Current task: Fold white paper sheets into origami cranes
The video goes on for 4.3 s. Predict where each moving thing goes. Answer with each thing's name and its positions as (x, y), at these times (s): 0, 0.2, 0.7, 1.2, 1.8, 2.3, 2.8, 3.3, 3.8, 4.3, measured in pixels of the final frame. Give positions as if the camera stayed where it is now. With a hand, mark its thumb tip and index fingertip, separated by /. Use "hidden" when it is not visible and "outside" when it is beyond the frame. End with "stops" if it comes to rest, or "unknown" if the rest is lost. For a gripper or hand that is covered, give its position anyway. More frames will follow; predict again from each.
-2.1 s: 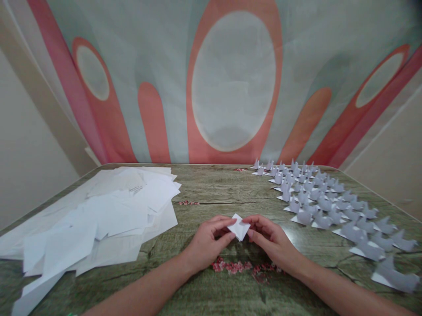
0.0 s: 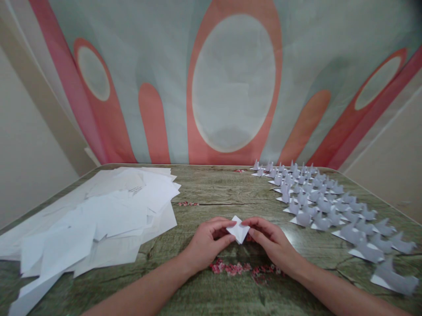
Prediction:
left hand: (236, 239)/(240, 226) (236, 240)/(240, 227) (235, 246)/(239, 227) (238, 250)/(239, 233) (231, 238)/(236, 226) (231, 236)/(232, 238) (227, 231)/(232, 231) (227, 231)/(231, 232) (228, 234)/(236, 229) (228, 234)/(236, 228)
right hand: (250, 230)/(243, 227) (249, 231)/(243, 228) (247, 239)/(240, 235) (248, 237)/(239, 236) (246, 239)/(240, 240) (243, 238)/(237, 233) (243, 238)/(236, 232) (243, 238)/(237, 233) (246, 239)/(237, 233) (246, 231)/(239, 231)

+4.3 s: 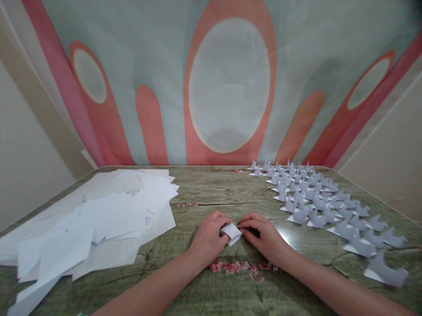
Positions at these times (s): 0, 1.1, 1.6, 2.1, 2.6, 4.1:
left hand: (226, 234)/(234, 227) (233, 234)/(236, 230) (232, 233)/(237, 231) (233, 230)/(238, 229) (234, 228)/(239, 224) (236, 233)/(238, 227)
right hand: (244, 230)/(238, 231) (237, 232)/(233, 229) (235, 230)/(233, 228) (236, 229)/(233, 228) (237, 228)/(232, 228) (239, 227)/(235, 229)

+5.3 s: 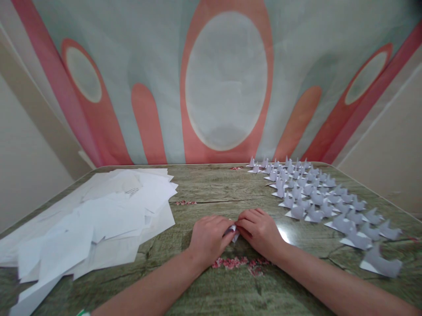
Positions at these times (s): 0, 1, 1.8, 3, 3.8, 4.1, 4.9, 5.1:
right hand: (238, 227)/(237, 228) (238, 227)/(238, 230) (248, 226)/(236, 226) (242, 233)/(239, 230) (242, 235)/(238, 230) (243, 237)/(239, 234) (248, 231)/(237, 233) (242, 232)/(236, 229)

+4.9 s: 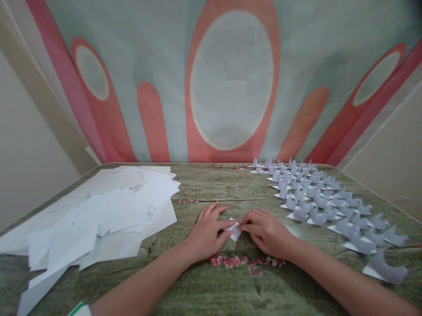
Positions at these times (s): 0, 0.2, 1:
right hand: (249, 231)/(238, 232) (243, 231)/(237, 229) (239, 233)/(235, 230)

